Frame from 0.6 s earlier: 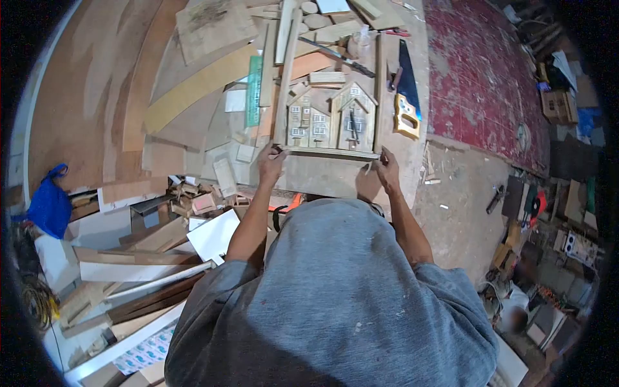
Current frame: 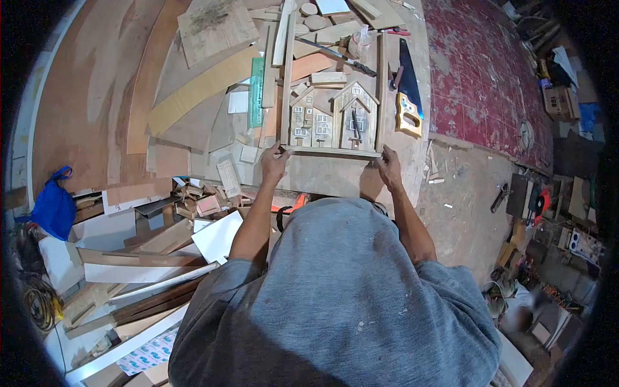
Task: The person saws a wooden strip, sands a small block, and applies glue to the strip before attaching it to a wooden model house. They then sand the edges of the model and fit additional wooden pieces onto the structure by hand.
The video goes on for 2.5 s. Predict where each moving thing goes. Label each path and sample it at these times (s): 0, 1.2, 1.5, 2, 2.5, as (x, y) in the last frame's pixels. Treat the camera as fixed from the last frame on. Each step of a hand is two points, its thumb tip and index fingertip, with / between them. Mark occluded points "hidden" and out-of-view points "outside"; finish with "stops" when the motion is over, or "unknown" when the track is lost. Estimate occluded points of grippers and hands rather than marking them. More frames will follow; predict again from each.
long wooden strip: (383, 92) (393, 90) (390, 76) stops
left hand: (291, 153)/(279, 142) (292, 153)/(277, 141) (306, 155)/(304, 156) (312, 150)/(305, 153) (313, 149)/(303, 155)
right hand: (375, 157)/(382, 143) (377, 161)/(382, 152) (377, 159)/(381, 152) (391, 136)/(394, 123) (363, 92)/(359, 77)

